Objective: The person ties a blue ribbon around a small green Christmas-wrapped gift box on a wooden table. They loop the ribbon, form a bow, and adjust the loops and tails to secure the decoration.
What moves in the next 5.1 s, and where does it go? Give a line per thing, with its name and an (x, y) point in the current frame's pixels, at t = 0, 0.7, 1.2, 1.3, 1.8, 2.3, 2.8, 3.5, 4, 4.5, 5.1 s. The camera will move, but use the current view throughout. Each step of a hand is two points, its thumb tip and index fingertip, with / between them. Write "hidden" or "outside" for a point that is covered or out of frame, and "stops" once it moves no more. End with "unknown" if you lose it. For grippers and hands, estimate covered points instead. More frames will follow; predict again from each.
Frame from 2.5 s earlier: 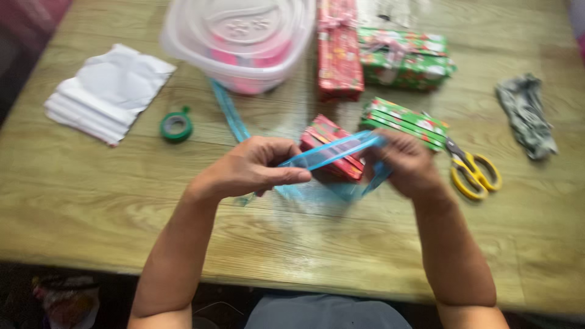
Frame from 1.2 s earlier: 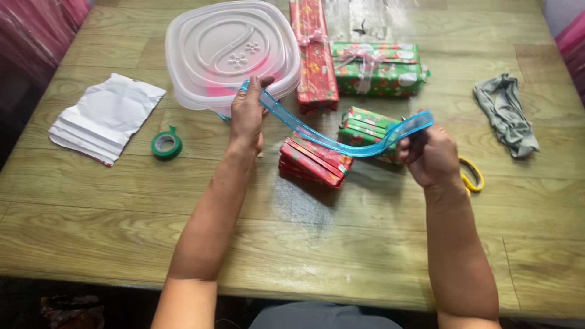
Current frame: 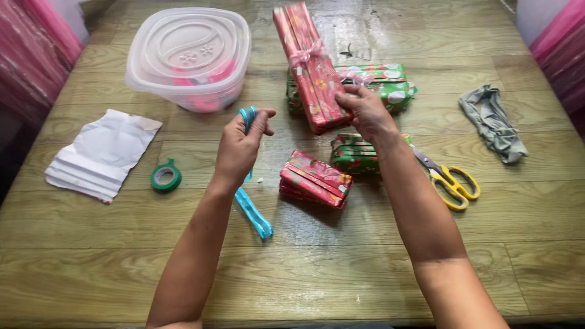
blue sheer ribbon: (245, 187) (263, 103) (253, 123) (251, 127) (246, 139) (241, 143) (252, 168) (289, 152) (368, 168) (355, 230) (362, 269)
small green Christmas gift box: (361, 154) (361, 154) (361, 154) (361, 154) (361, 154) (361, 154) (361, 154) (361, 154) (361, 154) (361, 154) (384, 159)
long red gift box with pink bow: (311, 67) (438, 96) (410, 85) (409, 81) (386, 79) (363, 82) (336, 90) (347, 126) stops
large green gift box with pink bow: (356, 87) (352, 92) (344, 91) (343, 91) (312, 81) (317, 96) (296, 91) (300, 119) stops
small red Christmas gift box: (315, 181) (315, 181) (315, 181) (315, 181) (315, 181) (315, 181) (315, 181) (315, 181) (315, 181) (315, 181) (299, 193)
left hand: (264, 113)/(270, 110) (312, 122)/(310, 75) (312, 130)/(302, 86) (315, 132)/(300, 91) (315, 126)/(278, 97) (310, 127)/(285, 138) (293, 115)/(267, 111) (330, 137)/(327, 148) (245, 183)/(242, 194) (242, 226)/(239, 219) (303, 186)/(312, 175)
right hand: (339, 93)/(335, 88) (445, 125)/(451, 119) (426, 117)/(422, 114) (420, 107)/(416, 105) (377, 108)/(403, 80) (349, 119)/(382, 72) (325, 128)/(347, 94) (338, 135)/(307, 110) (510, 144)/(501, 159) (474, 197)/(477, 179) (403, 190)/(400, 143)

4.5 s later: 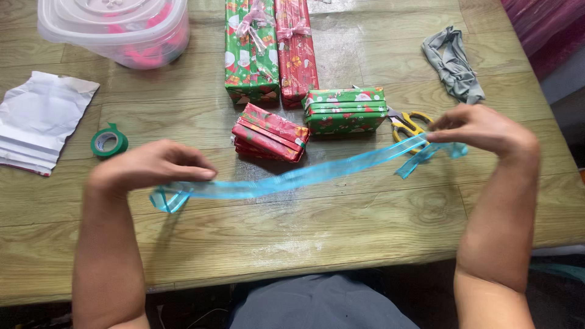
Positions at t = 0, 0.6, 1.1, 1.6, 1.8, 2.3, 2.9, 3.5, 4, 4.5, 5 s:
blue sheer ribbon: (320, 173) (328, 208) (328, 208) (328, 208) (328, 208) (333, 192) (290, 178) (287, 164) (335, 165) (340, 172) (351, 164)
small green Christmas gift box: (345, 111) (346, 103) (349, 101) (341, 108) (331, 112) (341, 113) (312, 161) (309, 161) (313, 160) (312, 170) (323, 167)
small red Christmas gift box: (271, 134) (264, 142) (266, 140) (240, 136) (212, 127) (212, 144) stops
left hand: (207, 174)/(205, 169) (270, 136)/(278, 124) (269, 149)/(270, 119) (251, 158)/(264, 118) (234, 154)/(241, 90) (310, 183)/(301, 178) (289, 169)/(287, 175) (307, 151)/(295, 151) (251, 130)/(249, 125) (301, 78)/(308, 77) (290, 57)/(299, 52)
right hand: (431, 134)/(435, 118) (365, 132)/(362, 86) (366, 133)/(365, 84) (359, 138)/(358, 90) (351, 142)/(352, 95) (349, 144)/(379, 98) (298, 201)/(330, 146) (331, 170)/(332, 156) (401, 151)/(407, 146) (418, 85)/(409, 95) (548, 13)/(508, 36)

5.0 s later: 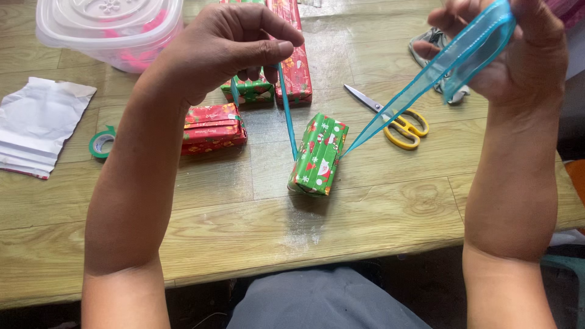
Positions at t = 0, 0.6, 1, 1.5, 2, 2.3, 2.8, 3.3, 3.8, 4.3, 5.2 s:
blue sheer ribbon: (346, 153) (347, 148) (349, 158) (322, 86) (336, 85) (340, 88) (345, 94) (341, 78) (333, 69) (344, 109) (350, 140)
small green Christmas gift box: (318, 155) (322, 154) (322, 154) (322, 154) (331, 152) stops
left hand: (286, 48)/(294, 44) (312, 3)/(319, 2) outside (323, 141)/(318, 93) (322, 157)/(322, 135) (328, 159)/(320, 130) (349, 55)/(356, 63) (334, 45)/(336, 55) (330, 33)/(347, 61) (288, 92)/(278, 100) (261, 78)/(258, 85)
right hand: (527, 5)/(492, 28) outside (344, 15)/outside outside outside outside outside (361, 73)/(345, 72) (361, 54)/(346, 50) (445, 104)/(427, 98) (422, 98)/(408, 114)

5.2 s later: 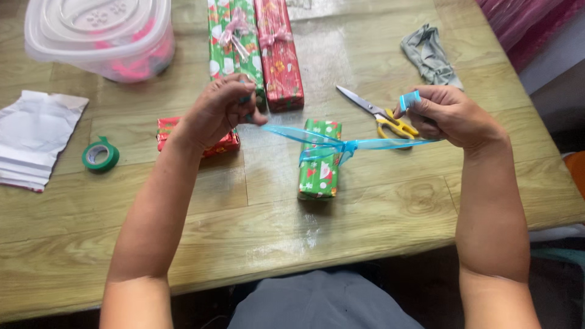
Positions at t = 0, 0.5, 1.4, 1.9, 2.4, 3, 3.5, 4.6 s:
blue sheer ribbon: (340, 146) (327, 148) (330, 150) (332, 151) (334, 143) (334, 148) (337, 142) (346, 148)
small green Christmas gift box: (320, 160) (320, 160) (329, 155) (335, 154) stops
left hand: (246, 87)/(243, 94) (284, 130)/(273, 103) (300, 150)/(292, 147) (311, 168)/(307, 161) (313, 142)/(307, 147) (304, 141)/(293, 141) (325, 143)/(315, 130) (338, 136)/(338, 128)
right hand: (412, 98)/(398, 115) (399, 129)/(391, 105) (354, 149)/(352, 153) (349, 140)/(351, 140) (359, 134)/(363, 131) (371, 144)/(375, 149) (367, 143)/(371, 143) (351, 140)/(355, 131)

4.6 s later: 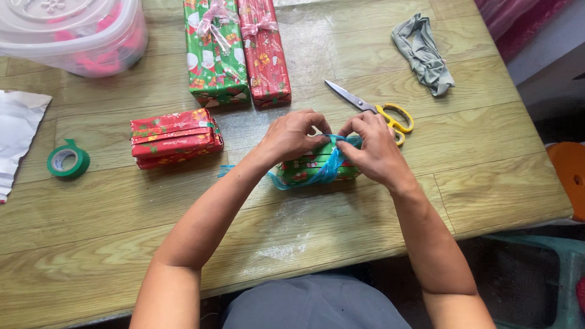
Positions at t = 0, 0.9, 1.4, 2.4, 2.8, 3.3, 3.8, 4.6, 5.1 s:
small green Christmas gift box: (320, 163) (320, 163) (320, 163) (320, 163) (327, 160) (326, 159) (325, 157) stops
left hand: (326, 141)/(326, 133) (318, 173)/(307, 166) (323, 186)/(316, 177) (310, 164)/(319, 157) (300, 165)/(302, 154) (288, 164)/(282, 158) (301, 154)/(304, 127) (297, 143)/(288, 139) (305, 144)/(294, 138)
right hand: (339, 146)/(344, 136) (346, 162)/(346, 154) (333, 159)/(340, 153) (354, 152)/(352, 149) (363, 148)/(364, 143) (354, 159)/(353, 150) (353, 157)/(353, 148) (356, 152)/(363, 150) (355, 157)/(360, 153)

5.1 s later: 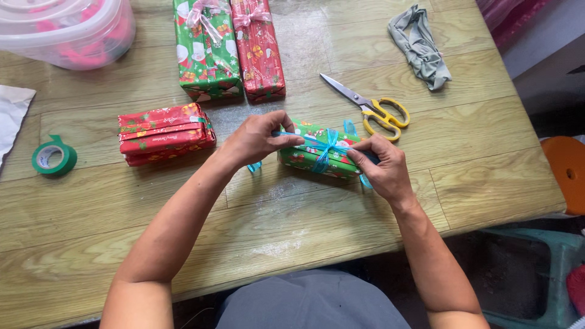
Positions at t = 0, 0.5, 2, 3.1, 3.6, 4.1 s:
blue sheer ribbon: (327, 147) (325, 147) (325, 142) (341, 123) (320, 147) (311, 157)
small green Christmas gift box: (321, 150) (321, 148) (321, 142) (327, 126) (316, 152) (306, 142)
left hand: (298, 141)/(287, 135) (293, 139)/(282, 137) (286, 133)/(276, 132) (284, 161)/(287, 137) (256, 175)/(268, 168) (256, 164)/(251, 154)
right hand: (349, 153)/(354, 150) (352, 153)/(356, 149) (369, 148)/(367, 150) (374, 143)/(375, 119) (359, 172)/(359, 141) (357, 160)/(360, 153)

